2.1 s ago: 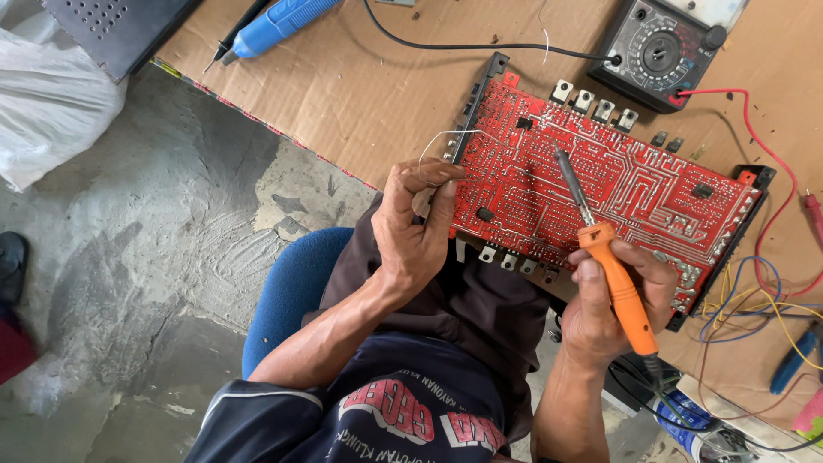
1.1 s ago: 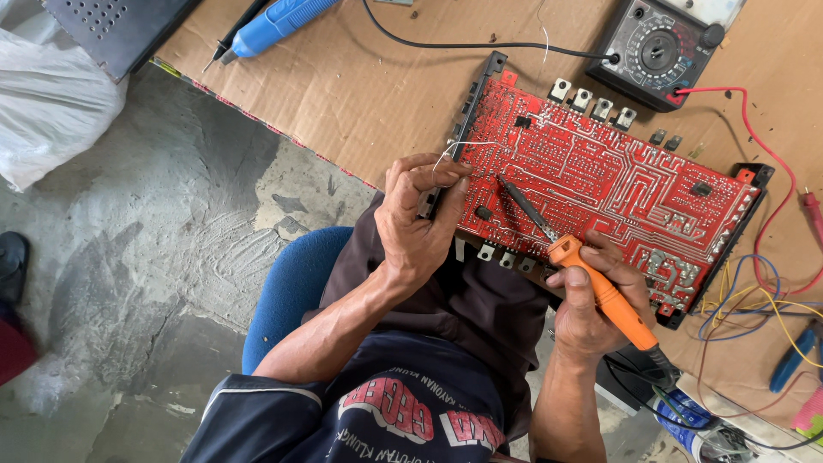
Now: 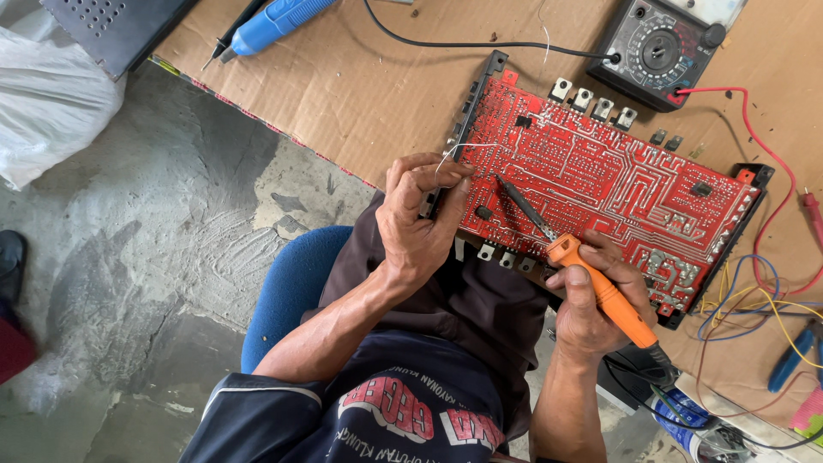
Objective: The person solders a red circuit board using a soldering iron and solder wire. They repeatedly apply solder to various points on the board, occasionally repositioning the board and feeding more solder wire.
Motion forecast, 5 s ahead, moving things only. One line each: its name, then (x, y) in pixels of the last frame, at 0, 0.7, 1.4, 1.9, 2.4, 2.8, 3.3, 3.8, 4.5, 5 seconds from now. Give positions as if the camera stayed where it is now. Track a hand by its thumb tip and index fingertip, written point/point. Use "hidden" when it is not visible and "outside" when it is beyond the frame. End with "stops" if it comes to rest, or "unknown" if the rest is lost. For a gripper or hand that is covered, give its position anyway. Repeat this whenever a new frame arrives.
orange soldering iron: (571, 255) (576, 258) (571, 256) (569, 256) (582, 261) (586, 263) (566, 261) (563, 259) (572, 252) (575, 247)
solder wire: (451, 149) (449, 146) (451, 147) (452, 149) (433, 143) (420, 143) (440, 157) stops
left hand: (471, 182)/(458, 181) (469, 181)/(456, 182) (470, 182)/(457, 184) (471, 182)/(458, 184) (463, 179)/(450, 181) (449, 183)/(438, 185) (465, 191)/(453, 191) stops
right hand: (574, 270)/(589, 256) (573, 268)/(588, 256) (573, 269)/(586, 256) (574, 269)/(586, 256) (592, 277)/(601, 265) (582, 279)/(601, 272) (566, 270)/(579, 263) (566, 267)/(577, 260) (579, 258)/(587, 250) (584, 252)/(591, 244)

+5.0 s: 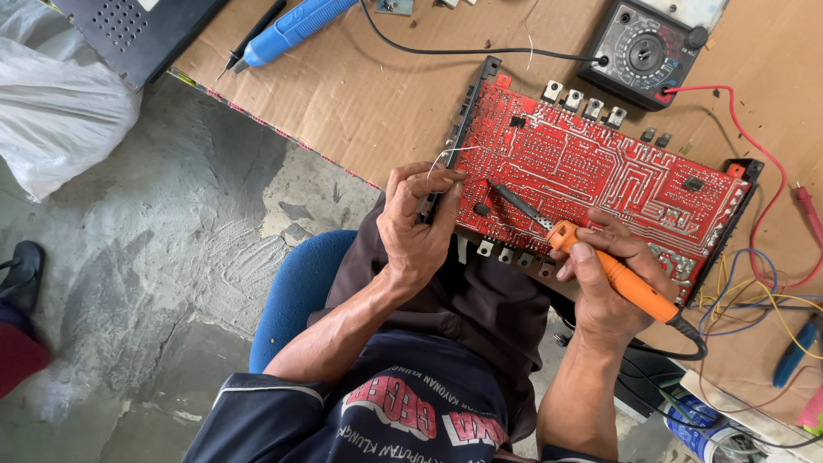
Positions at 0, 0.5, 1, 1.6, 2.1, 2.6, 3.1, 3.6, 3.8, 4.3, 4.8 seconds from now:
orange soldering iron: (568, 239) (569, 241) (572, 258) (560, 259) (550, 263) (549, 261) (547, 261) (548, 261) (562, 267) (557, 243) (544, 258)
solder wire: (440, 156) (438, 154) (419, 153) (427, 156) (431, 156) (431, 157) (433, 156) (434, 156) (417, 151) (408, 151) (426, 200)
left hand: (463, 185)/(451, 185) (462, 186)/(450, 186) (449, 191)/(436, 190) (453, 192)/(440, 193) (454, 193)/(442, 192) (454, 192)/(442, 191) (456, 192)/(444, 192) (457, 190)/(444, 190) (447, 190)/(434, 190) (448, 213)/(434, 208) (485, 260)/(478, 244)
right hand: (576, 244)/(584, 236) (577, 245)/(586, 236) (573, 269)/(587, 261) (551, 270)/(576, 257) (545, 269)/(562, 260) (544, 267)/(561, 258) (544, 267)/(556, 261) (542, 269)/(555, 261) (562, 278)/(577, 267) (529, 271)/(554, 249) (505, 268)/(537, 262)

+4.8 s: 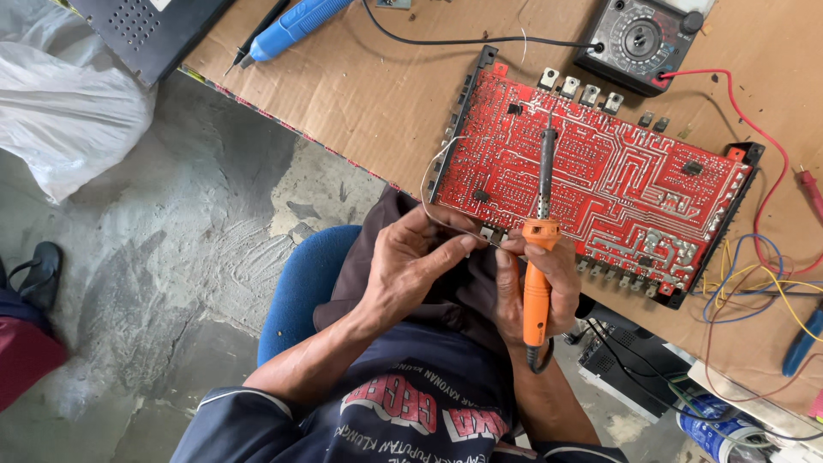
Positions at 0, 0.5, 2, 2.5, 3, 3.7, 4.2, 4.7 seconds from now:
orange soldering iron: (540, 238) (589, 242) (636, 261) (608, 260) (652, 261) (652, 263) (578, 283) (602, 291)
solder wire: (424, 184) (382, 140) (382, 157) (397, 181) (423, 190) (414, 184) (466, 242) (487, 242)
left hand: (483, 242)/(475, 226) (448, 185)/(439, 179) (432, 200)/(428, 200) (444, 217)/(439, 216) (455, 226)/(452, 232) (453, 222)/(449, 224) (524, 291)/(525, 283) (528, 279)/(527, 274)
right hand: (502, 249)/(533, 242) (575, 264)/(595, 249) (629, 279)/(657, 267) (596, 278)/(627, 266) (627, 278)/(651, 272) (634, 283)/(668, 275) (539, 289)/(569, 290) (569, 302)/(598, 308)

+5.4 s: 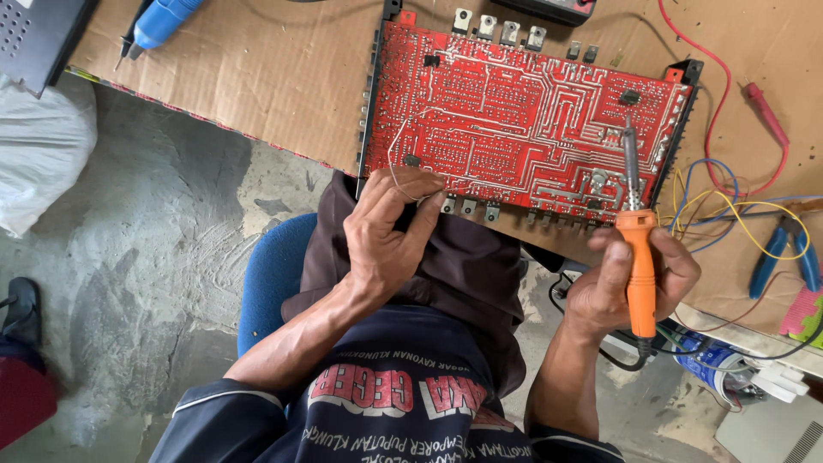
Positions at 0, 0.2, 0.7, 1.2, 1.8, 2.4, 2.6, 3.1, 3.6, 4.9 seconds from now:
orange soldering iron: (637, 229) (611, 250) (600, 264) (610, 259) (596, 260) (602, 248) (612, 235) (587, 247) (584, 244) (595, 247)
solder wire: (390, 153) (418, 158) (437, 158) (438, 157) (434, 157) (431, 155) (437, 146) stops
left hand: (439, 193)/(440, 187) (468, 195)/(467, 190) (476, 190)/(475, 188) (475, 191)/(475, 191) (474, 193)/(475, 191) (475, 187)/(474, 183) (479, 175)/(478, 171) stops
right hand: (625, 249)/(657, 242) (613, 262)/(633, 260) (619, 270)/(628, 277) (628, 266)/(635, 275) (620, 268)/(621, 275) (616, 262)/(626, 257) (597, 250)/(632, 247) (602, 251)/(601, 249) (602, 248)/(602, 245) (616, 251)/(614, 248)

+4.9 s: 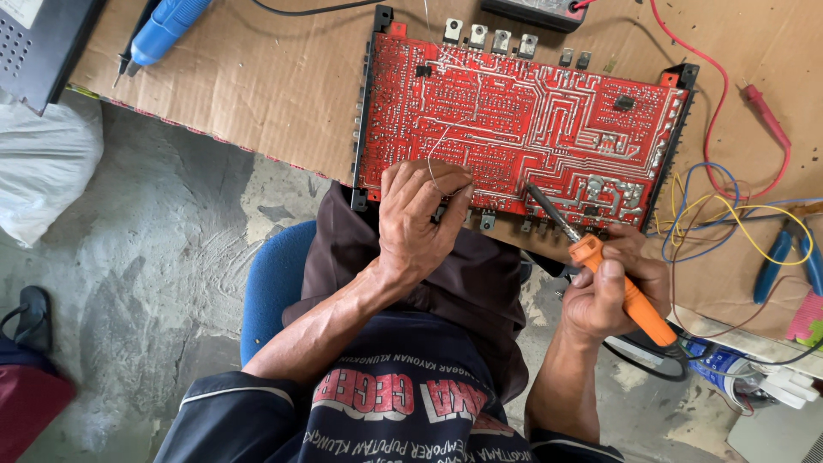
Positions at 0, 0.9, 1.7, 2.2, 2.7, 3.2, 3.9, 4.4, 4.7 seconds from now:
orange soldering iron: (590, 255) (583, 252) (586, 247) (586, 247) (666, 211) (672, 192) (689, 194) (696, 178) (702, 187)
solder wire: (430, 157) (435, 158) (437, 158) (438, 158) (334, 142) (343, 88) (330, 80) (333, 69) (322, 72)
left hand: (473, 187)/(469, 180) (474, 186)/(472, 182) (471, 185)/(472, 185) (472, 186)/(473, 184) (389, 151)/(391, 151) (376, 113)/(376, 110) (376, 118)/(374, 122) (375, 107)/(375, 110) (372, 113)/(372, 109)
right hand: (611, 259)/(610, 255) (597, 255)/(596, 253) (608, 254)/(606, 250) (609, 254)/(607, 249) (624, 229)/(672, 210) (623, 199)/(664, 186) (651, 202)/(689, 191) (656, 189)/(696, 177) (659, 202)/(705, 186)

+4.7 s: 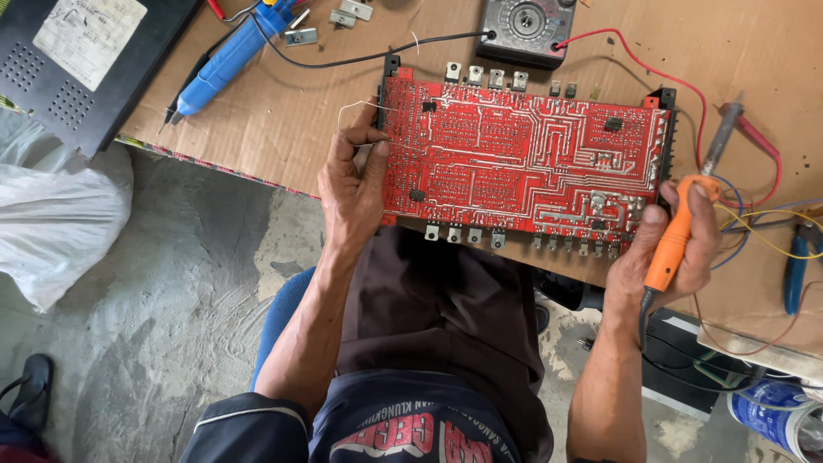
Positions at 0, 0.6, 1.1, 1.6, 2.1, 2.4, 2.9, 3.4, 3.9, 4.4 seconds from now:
orange soldering iron: (696, 193) (727, 230) (721, 220) (710, 211) stops
solder wire: (341, 112) (329, 124) (335, 118) (343, 116) stops
right hand: (658, 211)/(698, 192) (681, 251)/(726, 237) (680, 239)/(721, 225) (677, 228)/(713, 216) stops

